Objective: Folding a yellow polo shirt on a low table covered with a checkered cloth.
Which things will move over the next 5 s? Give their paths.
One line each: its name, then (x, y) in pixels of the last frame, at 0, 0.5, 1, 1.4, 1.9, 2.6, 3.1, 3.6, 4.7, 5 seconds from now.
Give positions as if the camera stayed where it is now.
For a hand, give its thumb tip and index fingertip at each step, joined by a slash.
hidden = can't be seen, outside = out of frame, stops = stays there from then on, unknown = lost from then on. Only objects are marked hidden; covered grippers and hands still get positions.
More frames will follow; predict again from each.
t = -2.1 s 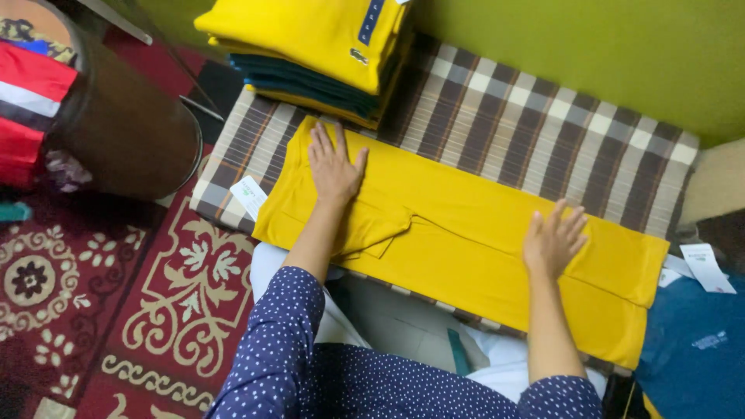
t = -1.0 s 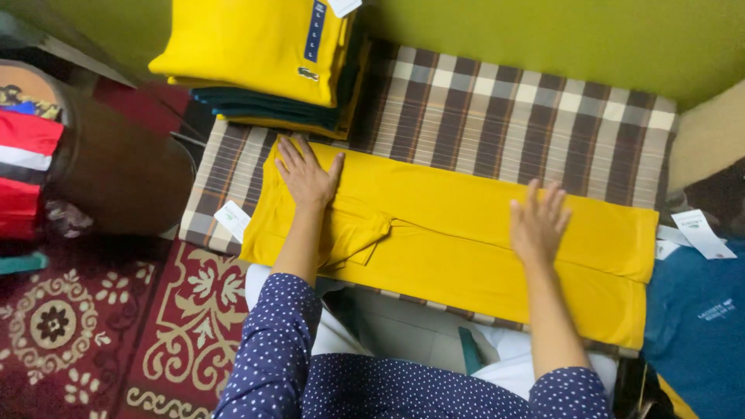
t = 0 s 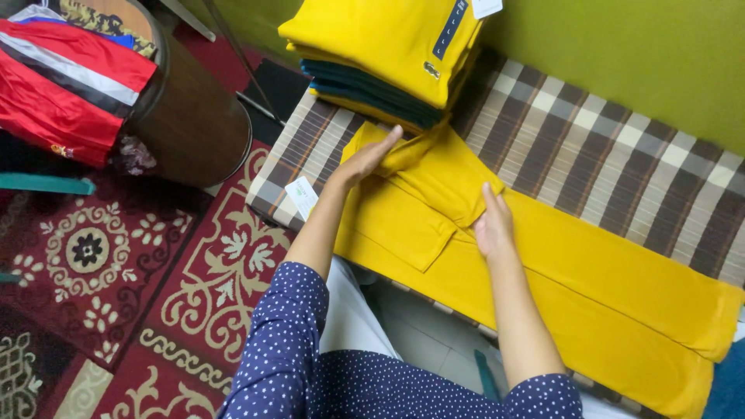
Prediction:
left hand: (400, 128)/(395, 146) (392, 174)/(376, 190) (377, 175)/(365, 182) (361, 134)/(351, 124) (386, 159)/(375, 157) (406, 158)/(382, 130) (406, 160)/(380, 132) (403, 160)/(378, 131) (396, 159)/(376, 135) (383, 203)/(367, 175)
right hand: (488, 184)/(489, 183) (477, 184)/(472, 190) (457, 196)/(464, 195) (458, 195)/(468, 188) (465, 203)/(470, 191) (479, 204)/(490, 180) (486, 227)/(500, 202) (666, 286)/(697, 282) (458, 216)/(475, 191) (461, 259)/(476, 231)

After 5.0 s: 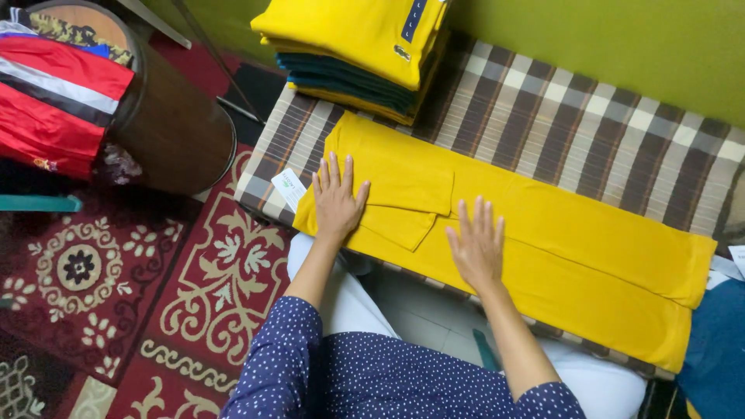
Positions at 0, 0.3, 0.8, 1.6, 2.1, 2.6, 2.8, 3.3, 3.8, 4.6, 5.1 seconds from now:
left hand: (368, 182)/(350, 156) (368, 180)/(350, 154) (366, 181)/(348, 155) (504, 256)/(502, 223) (502, 250)/(503, 221) (505, 254)/(503, 224) (504, 254)/(503, 225) (506, 254)/(501, 222) (513, 202)/(499, 173) (373, 135)/(349, 115) (468, 199)/(464, 170)
right hand: (448, 230)/(461, 202) (431, 254)/(437, 225) (566, 250)/(589, 234) (563, 244)/(588, 226) (577, 297)/(603, 279) (621, 317)/(654, 309) (568, 249)/(590, 234) (643, 244)/(670, 236) (529, 225)/(549, 205) (532, 222)/(552, 200) (525, 218)/(546, 200)

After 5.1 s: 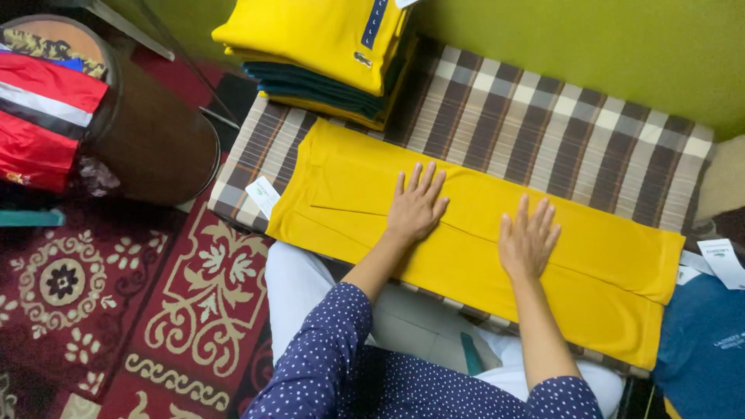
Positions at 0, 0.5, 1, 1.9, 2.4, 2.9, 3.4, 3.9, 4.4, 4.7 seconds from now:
yellow shirt: (471, 235) (471, 235) (471, 235) (470, 231) (432, 220) (439, 218) (436, 223) (432, 224) stops
left hand: (447, 200)/(443, 173) (444, 200)/(444, 175) (445, 202)/(440, 174) (574, 289)/(583, 259) (571, 296)/(576, 264) (584, 307)/(578, 292) (544, 318)/(529, 312) (537, 305)/(537, 268) (535, 307)/(538, 274) (528, 306)/(534, 275)
right hand: (505, 217)/(525, 198) (451, 203)/(459, 178) (639, 271)/(662, 259) (641, 266)/(650, 255) (554, 242)/(557, 219) (612, 238)/(615, 221) (539, 211)/(554, 189) (532, 272)/(550, 245) (550, 250)/(570, 231) (541, 204)/(560, 185)

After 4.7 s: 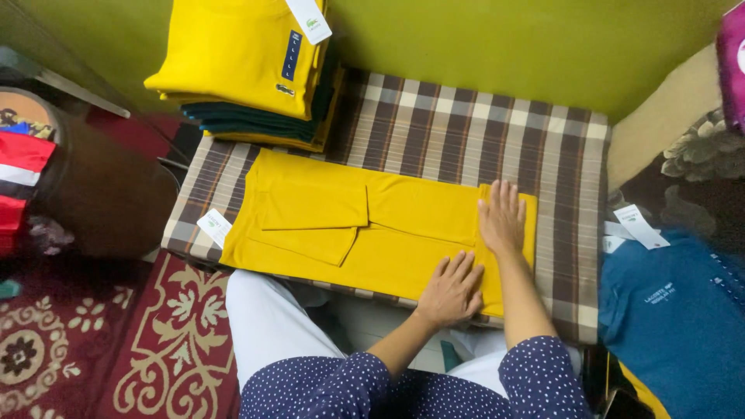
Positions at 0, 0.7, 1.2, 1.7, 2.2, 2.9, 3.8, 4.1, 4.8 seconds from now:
yellow shirt: (382, 230) (382, 230) (346, 206) (342, 197) (343, 194) (346, 208) (344, 220) stops
left hand: (479, 294)/(482, 265) (484, 280)/(483, 256) (420, 226)/(450, 225) (404, 226)/(438, 226) (399, 245)/(435, 249) (425, 198)/(421, 176) (411, 258)/(401, 226) (410, 258)/(395, 225) (414, 268)/(411, 237)
right hand: (481, 201)/(497, 183) (506, 260)/(528, 245) (436, 226)/(447, 193) (399, 215)/(404, 191) (436, 188)/(435, 175) (434, 203)/(443, 181) (421, 224)/(424, 200) (406, 254)/(401, 225) (405, 204)/(408, 180)

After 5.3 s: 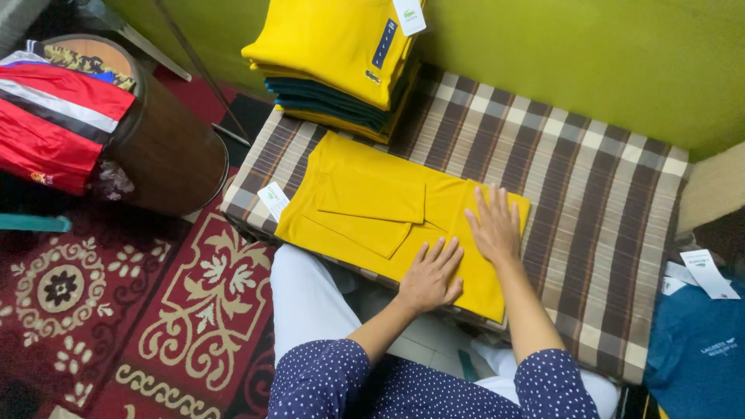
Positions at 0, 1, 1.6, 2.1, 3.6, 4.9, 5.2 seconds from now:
yellow shirt: (403, 223) (403, 220) (478, 245) (478, 242) (478, 242) (485, 238) (510, 245)
left hand: (459, 281)/(461, 249) (494, 302)/(491, 297) (569, 364)/(568, 348) (483, 253)/(481, 235) (427, 176)/(419, 157) (380, 241)/(375, 244) (463, 270)/(463, 265)
right hand: (470, 211)/(482, 190) (505, 203)/(519, 205) (626, 241)/(645, 234) (522, 255)/(539, 235) (453, 221)/(472, 194) (398, 188)/(409, 178) (474, 201)/(475, 188)

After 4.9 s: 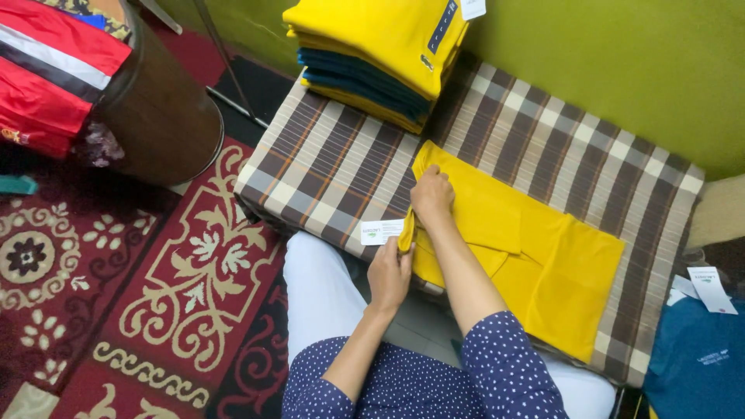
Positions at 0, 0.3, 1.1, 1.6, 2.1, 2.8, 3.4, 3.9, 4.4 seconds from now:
yellow shirt: (512, 249) (540, 261) (563, 282) (552, 274) (552, 280) (538, 280) (525, 280) (543, 272) (544, 275)
left hand: (410, 246)/(404, 248) (498, 287)/(500, 282) (582, 270)/(585, 245) (546, 220)/(545, 193) (500, 247)/(478, 246) (539, 267)/(530, 232) (527, 214)/(502, 209) (552, 256)/(557, 233) (545, 268)/(537, 231)
right hand: (422, 185)/(434, 174) (508, 211)/(508, 196) (624, 262)/(652, 245) (623, 296)/(641, 292) (626, 291)/(637, 290) (552, 301)/(575, 287) (580, 273)/(595, 278) (557, 249)/(577, 231) (555, 283)/(577, 268)

